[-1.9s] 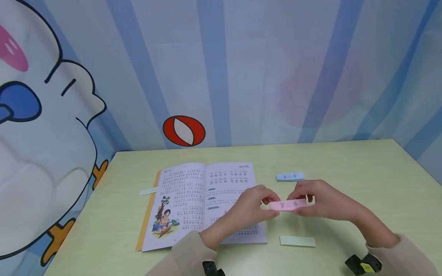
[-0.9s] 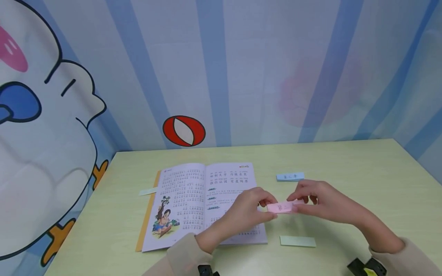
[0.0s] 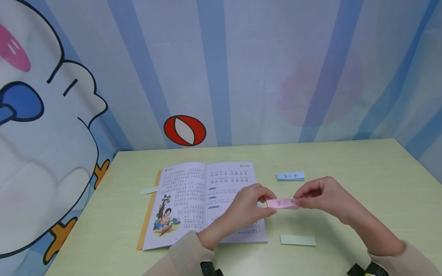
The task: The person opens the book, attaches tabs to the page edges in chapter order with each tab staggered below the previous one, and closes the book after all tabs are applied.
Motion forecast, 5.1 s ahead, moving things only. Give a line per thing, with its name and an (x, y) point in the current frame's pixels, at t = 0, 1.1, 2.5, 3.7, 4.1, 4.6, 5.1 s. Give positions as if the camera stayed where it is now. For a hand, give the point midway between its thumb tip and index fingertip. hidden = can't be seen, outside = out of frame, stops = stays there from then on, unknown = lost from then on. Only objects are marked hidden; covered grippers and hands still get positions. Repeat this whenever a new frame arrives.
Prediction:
pink sticky tab pad: (284, 205) (284, 207) (295, 221) stops
pink tab with handwriting: (284, 203) (284, 203) (287, 185) (265, 190) (264, 191) stops
left hand: (271, 202) (272, 201) (281, 215) (247, 194) (249, 194) (255, 198) (255, 199)
right hand: (289, 195) (290, 199) (293, 180) (272, 182) (270, 183) stops

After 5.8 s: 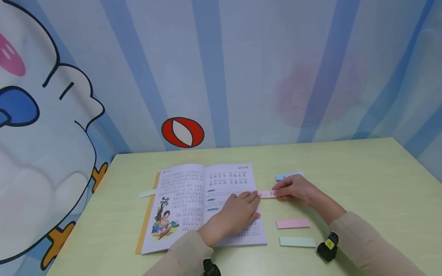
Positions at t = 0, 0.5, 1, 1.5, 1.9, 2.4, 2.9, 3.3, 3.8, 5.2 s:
left hand: (257, 199) (256, 197) (256, 196) (252, 196) (251, 197) (251, 197) (253, 198) (249, 196) (237, 200) (239, 226)
right hand: (268, 187) (268, 187) (268, 187) (268, 187) (267, 187) (267, 187) (267, 187) (268, 186) (273, 183) (257, 202)

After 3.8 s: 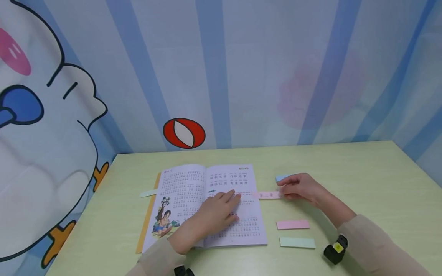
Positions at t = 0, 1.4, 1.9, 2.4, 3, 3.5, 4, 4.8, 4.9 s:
pink tab with handwriting: (265, 195) (265, 195) (265, 195) (265, 195) (265, 193) (266, 192) (266, 189) (262, 182) (261, 181)
left hand: (238, 201) (239, 226) (238, 227) (237, 226) (237, 223) (237, 224) (239, 224) (246, 214) (248, 210)
right hand: (273, 184) (257, 203) (257, 203) (257, 202) (259, 199) (255, 200) (255, 199) (253, 192) (253, 191)

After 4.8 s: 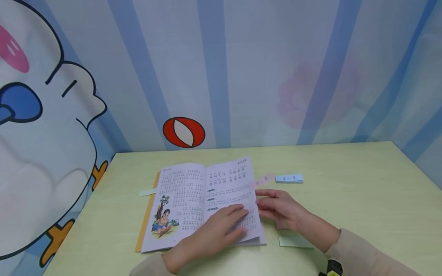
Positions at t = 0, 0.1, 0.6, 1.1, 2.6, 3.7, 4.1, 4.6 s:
pink tab with handwriting: (262, 181) (260, 180) (247, 174) hidden (163, 172) (150, 199) stops
left hand: (245, 213) (247, 209) (247, 194) (237, 191) (174, 194) (156, 215) (155, 216) (182, 194)
right hand: (253, 191) (253, 190) (245, 191) (235, 189) (205, 206) (198, 231) stops

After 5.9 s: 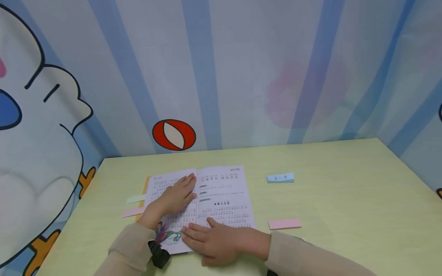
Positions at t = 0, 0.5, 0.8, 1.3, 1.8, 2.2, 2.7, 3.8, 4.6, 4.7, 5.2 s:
blue sticky tab pad: (280, 179) (280, 179) (280, 179) (280, 179) (280, 179) (280, 179) (280, 179) (279, 179) (277, 183) (277, 182) (275, 187)
blue tab with handwriting: (280, 178) (280, 178) (280, 178) (280, 178) (280, 178) (280, 178) (280, 178) (279, 178) (277, 182) (277, 182) (275, 186)
right hand: (193, 243) (195, 248) (195, 241) (213, 220) (238, 205) (255, 192) (270, 181) (275, 176) (273, 180) (272, 180) (270, 186)

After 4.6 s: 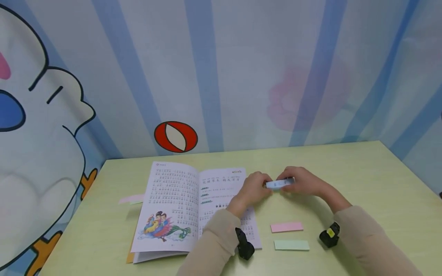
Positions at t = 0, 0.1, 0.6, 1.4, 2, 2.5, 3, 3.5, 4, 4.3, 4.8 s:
blue sticky tab pad: (280, 184) (280, 184) (278, 188) (273, 202) (272, 203) (272, 203) (273, 202) (272, 201) (274, 200) (280, 203) (284, 212)
blue tab with handwriting: (280, 183) (280, 183) (278, 188) (273, 201) (271, 203) (271, 200) (271, 199) (270, 199) (272, 198) (281, 189) (281, 186)
left hand: (268, 184) (268, 183) (267, 188) (261, 201) (260, 202) (260, 200) (261, 198) (261, 197) (263, 197) (267, 199) (271, 209)
right hand: (275, 182) (275, 182) (272, 187) (267, 200) (272, 195) (276, 187) (275, 186) (276, 189) (279, 188) (288, 180) (290, 177)

